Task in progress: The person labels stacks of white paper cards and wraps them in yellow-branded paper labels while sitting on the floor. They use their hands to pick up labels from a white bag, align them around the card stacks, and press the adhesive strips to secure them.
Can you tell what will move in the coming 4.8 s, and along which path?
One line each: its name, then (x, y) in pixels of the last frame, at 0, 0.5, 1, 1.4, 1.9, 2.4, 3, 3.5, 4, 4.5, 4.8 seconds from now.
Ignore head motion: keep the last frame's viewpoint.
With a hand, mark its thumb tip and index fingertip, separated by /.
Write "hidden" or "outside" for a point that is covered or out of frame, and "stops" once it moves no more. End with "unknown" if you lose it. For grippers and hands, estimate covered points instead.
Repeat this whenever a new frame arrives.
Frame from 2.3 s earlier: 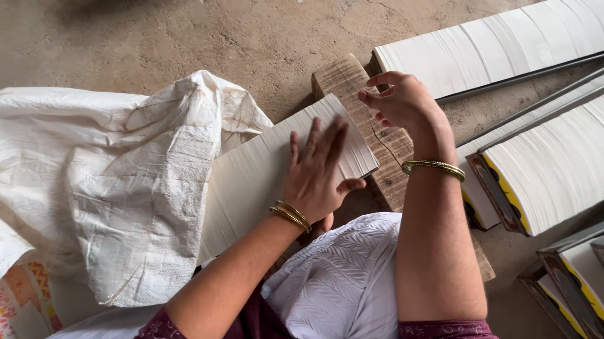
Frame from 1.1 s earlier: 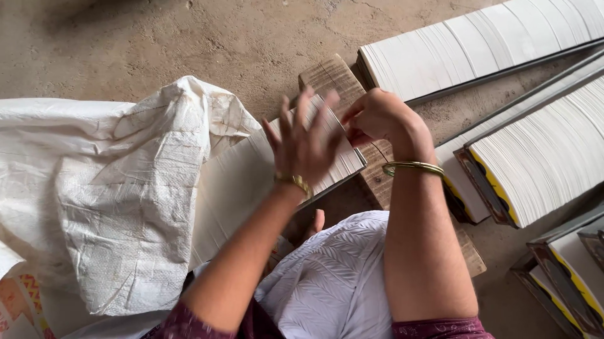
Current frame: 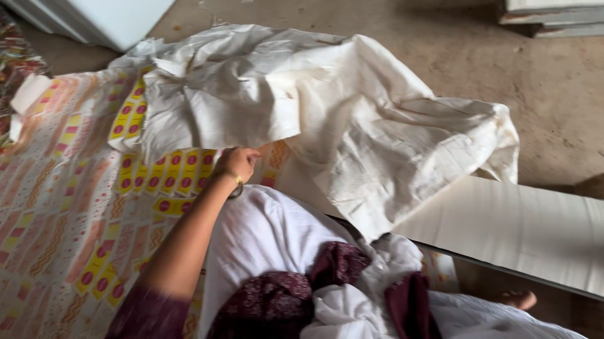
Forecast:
white woven sack: (330, 118) (326, 113) (337, 81) (342, 77) (307, 47) (300, 39) (298, 35) (299, 32) (292, 29) (288, 24) (272, 59)
thin bundle of yellow labels with pink dots: hidden hidden (280, 84) (280, 84) (280, 84) (278, 79) (279, 77) (281, 72) (278, 70) (278, 65) (181, 151)
left hand: (253, 162)/(260, 156) (238, 44)/(238, 32) (288, 3)/outside (285, 22)/(265, 4) (290, 107)/(297, 76) (284, 102)/(293, 75) (285, 101)/(296, 73) (288, 99)/(296, 70) (282, 97)/(291, 73) (298, 96)/(294, 66) (230, 183)/(234, 169)

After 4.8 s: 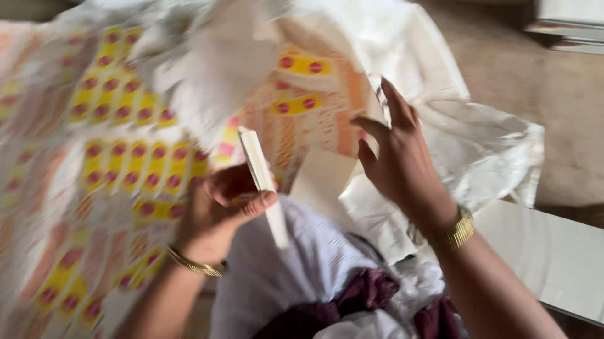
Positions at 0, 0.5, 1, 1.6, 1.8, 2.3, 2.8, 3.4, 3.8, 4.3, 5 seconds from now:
white woven sack: (363, 61) (346, 95) stops
thin bundle of yellow labels with pink dots: (263, 186) (192, 326) (201, 324) outside outside outside outside (541, 294) outside outside outside
left hand: (267, 199)/(265, 178) (188, 280)/(194, 251) (195, 312)/(201, 259) (258, 249)/(253, 228) (262, 247)/(252, 224) (150, 263)/(171, 225) (239, 280)/(234, 258) (439, 261)/(428, 194) (541, 270)/(548, 215) outside (582, 242)/(573, 176)
right hand: (362, 142)/(354, 114) (276, 293)/(267, 278) (284, 284)/(271, 261) (338, 279)/(314, 252) (322, 278)/(290, 252) (281, 295)/(274, 280) (280, 298)/(272, 284) (523, 262)/(525, 242) outside outside (595, 233)/(599, 223)

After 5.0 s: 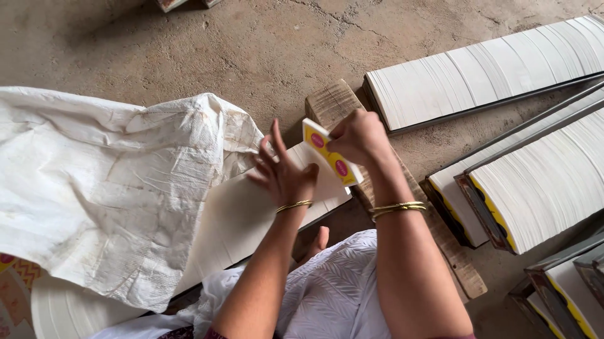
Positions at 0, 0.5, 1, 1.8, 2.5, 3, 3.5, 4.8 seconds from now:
thin bundle of yellow labels with pink dots: (331, 153) (370, 128) (372, 125) (363, 143) (294, 168) outside outside hidden
left hand: (327, 161)/(275, 122) (330, 166)/(325, 152) (352, 189)/(355, 157) (338, 210)/(339, 154) (272, 190)/(249, 160) outside outside (298, 155)/(300, 144)
right hand: (331, 146)/(330, 135) (372, 123)/(381, 115) (374, 119)/(383, 113) (362, 137)/(372, 127) (300, 162)/(303, 150) (180, 319)/(173, 315) (358, 163)/(355, 161) (325, 139)/(329, 135)

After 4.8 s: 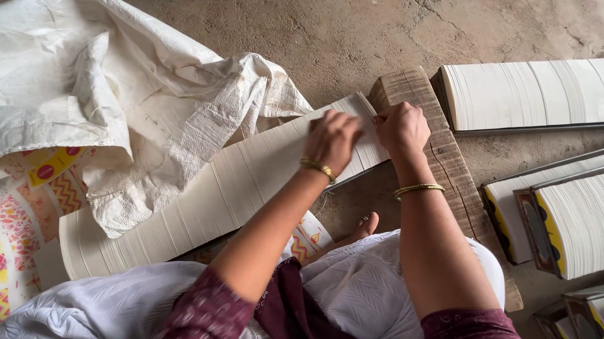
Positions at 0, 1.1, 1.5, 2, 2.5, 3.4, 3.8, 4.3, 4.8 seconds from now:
thin bundle of yellow labels with pink dots: (372, 122) (374, 127) (371, 123) (405, 113) (409, 111) outside outside outside outside
left hand: (349, 132)/(354, 122) (369, 143)/(371, 123) (367, 131)/(356, 109) (369, 126)/(361, 98) (390, 130)/(379, 124) outside outside outside outside
right hand: (378, 122)/(381, 119) (373, 133)/(379, 126) (373, 135)/(384, 127) (411, 120)/(422, 115) (418, 119)/(426, 110) (162, 336)/(152, 327) outside outside outside/(61, 336)

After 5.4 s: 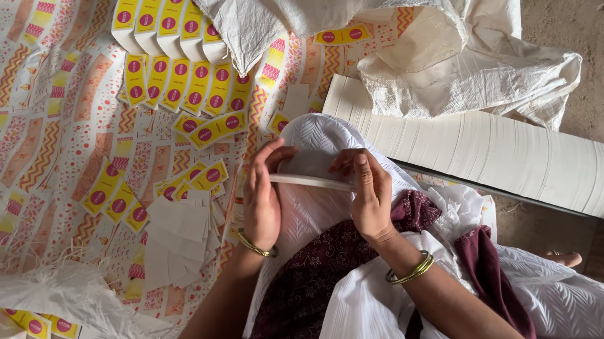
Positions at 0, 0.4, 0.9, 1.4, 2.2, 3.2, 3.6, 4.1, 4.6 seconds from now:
thin bundle of yellow labels with pink dots: (313, 182) (310, 183) (504, 158) outside outside outside outside (600, 179) (592, 180)
left hand: (267, 167)/(280, 140) (300, 183)/(299, 175) (490, 135)/(487, 99) outside outside (602, 172)/outside outside outside outside
right hand: (366, 157)/(338, 164) (349, 168)/(338, 161) (508, 163)/(515, 147) outside outside outside (598, 169)/(602, 158) (597, 196)/(594, 182) (596, 184)/(594, 176)

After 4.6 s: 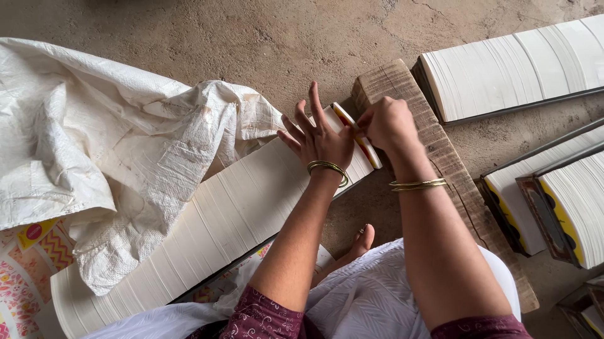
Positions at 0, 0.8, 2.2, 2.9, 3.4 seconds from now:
long metal tray of white cards: (215, 217) (215, 217) (215, 217) (213, 208) (243, 193)
left hand: (351, 127)/(310, 82) (381, 166)/(354, 123) (316, 137)/(296, 119) (156, 239)/(144, 224) (125, 252)/(112, 261)
right hand: (365, 133)/(359, 128) (377, 106)/(373, 108) (347, 108)/(359, 104) (333, 113)/(354, 120) (347, 128)/(380, 121)

